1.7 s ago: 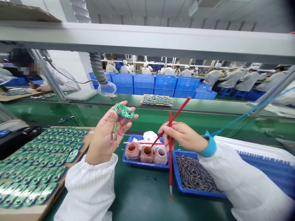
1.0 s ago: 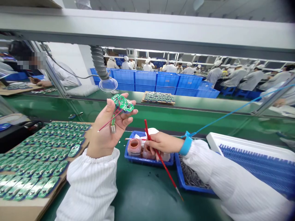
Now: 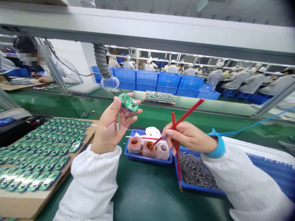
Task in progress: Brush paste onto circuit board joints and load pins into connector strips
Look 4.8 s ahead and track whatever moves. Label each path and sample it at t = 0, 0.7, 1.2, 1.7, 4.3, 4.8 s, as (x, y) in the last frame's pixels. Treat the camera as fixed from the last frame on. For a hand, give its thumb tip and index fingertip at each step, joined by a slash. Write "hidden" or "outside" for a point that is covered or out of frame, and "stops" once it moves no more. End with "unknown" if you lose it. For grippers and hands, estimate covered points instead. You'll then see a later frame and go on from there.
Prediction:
green circuit board with wires: (129, 103) (133, 109) (139, 115) (144, 127) (170, 115) (170, 115)
green circuit board with wires: (85, 114) (85, 114) (85, 114) (85, 114) (115, 90) (160, 138)
red paste brush: (177, 123) (183, 121) (185, 124) (230, 109) hidden hidden
red flat-tipped brush: (177, 152) (181, 152) (183, 153) (216, 133) hidden hidden
left hand: (119, 94)/(133, 96) (126, 95)/(139, 102) (138, 102)/(147, 110) (151, 115)/(153, 128) (120, 88)/(119, 86) (160, 151)/(164, 136)
right hand: (164, 131)/(166, 143) (169, 129)/(168, 139) (172, 130)/(170, 139) (222, 108)/(212, 114) unknown

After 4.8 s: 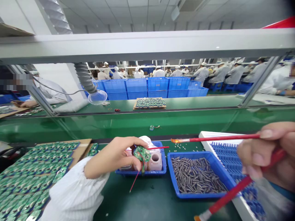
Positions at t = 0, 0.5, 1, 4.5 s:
green circuit board with wires: (142, 154) (150, 162) (151, 163) (160, 134)
red paste brush: hidden (220, 149) (207, 149) (217, 133)
red flat-tipped brush: hidden (240, 173) (222, 169) (224, 150)
left hand: (145, 168)/(148, 149) (153, 179)/(150, 150) (153, 185)/(151, 151) (163, 141)/(161, 123)

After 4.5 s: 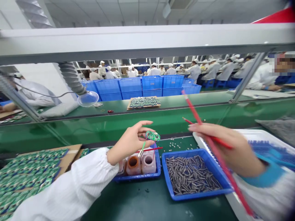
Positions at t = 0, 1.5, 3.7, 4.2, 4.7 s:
green circuit board with wires: (153, 136) (198, 120) outside stops
red paste brush: (207, 133) (187, 129) hidden hidden outside
red flat-tipped brush: (216, 152) (189, 132) hidden hidden outside
left hand: (154, 144)/(152, 124) (172, 133)/(172, 130) (86, 136)/(83, 135) (91, 137)/(93, 139) (177, 184)/(193, 184)
right hand: (200, 135)/(192, 132) (194, 131)/(192, 130) unknown

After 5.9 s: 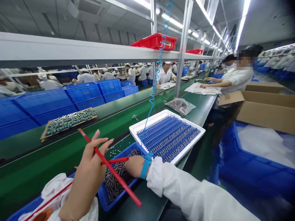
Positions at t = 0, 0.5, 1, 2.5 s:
red paste brush: (111, 161) (119, 160) (127, 162) (134, 162)
red flat-tipped brush: (108, 166) (125, 158) (135, 160) (132, 170)
left hand: (103, 153)/(116, 141) (111, 156)/(122, 150) (121, 155)/(130, 153) (128, 153)/(133, 154)
right hand: (127, 170)/(129, 171) (130, 153)/(130, 156) (128, 153)/(127, 154) (135, 150)/(133, 151)

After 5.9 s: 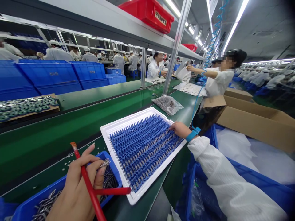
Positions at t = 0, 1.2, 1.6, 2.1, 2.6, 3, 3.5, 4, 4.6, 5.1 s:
red paste brush: (104, 192) (111, 199) (110, 198) (119, 192) (113, 188) (108, 184) (110, 183) (115, 182) (128, 192) (125, 191)
red flat-tipped brush: (88, 185) (99, 201) (92, 198) (100, 187) (97, 187) (95, 187) (97, 185) (103, 185) (114, 190) (114, 182)
handful of metal pins: (104, 164) (108, 169) (109, 170) (108, 166) (106, 162) (105, 159) (107, 159) (112, 160) (123, 168) (124, 165)
small metal pin: hidden (111, 168) (112, 169) (110, 165) (126, 165) (170, 124) (170, 124) hidden hidden hidden
small metal pin: hidden hidden hidden hidden hidden hidden hidden hidden (125, 168) (171, 121)
left hand: (102, 167)/(105, 164) (108, 175)/(114, 170) (109, 175)/(116, 169) (112, 171)/(115, 165) unknown
right hand: (168, 129)/(170, 129) (118, 174)/(112, 180) (120, 175)/(112, 179) (118, 171)/(103, 170) (135, 161)/(131, 158) (167, 121)/(171, 123) (167, 126)/(170, 125) (166, 125)/(167, 125) (126, 169)/(125, 168) (167, 118)/(171, 122)

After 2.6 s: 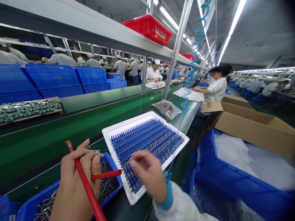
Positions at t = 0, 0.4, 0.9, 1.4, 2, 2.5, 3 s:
red paste brush: (117, 183) (112, 179) (114, 179) (118, 179) (130, 188) (127, 188) (127, 185)
red flat-tipped brush: (103, 181) (101, 181) (103, 180) (107, 181) (117, 186) (117, 179) (117, 177)
handful of metal pins: (111, 160) (110, 157) (111, 157) (115, 159) (125, 166) (126, 164) (126, 163)
small metal pin: (129, 163) (170, 127) (169, 128) hidden hidden hidden hidden
small metal pin: hidden hidden hidden hidden (128, 164) (171, 125) (171, 129)
right hand: (137, 159)/(133, 157) (166, 125)/(170, 127) (167, 130)/(169, 129) (166, 128)/(167, 128) (130, 163)/(129, 164) (166, 122)/(170, 126) (169, 129)/(171, 130)

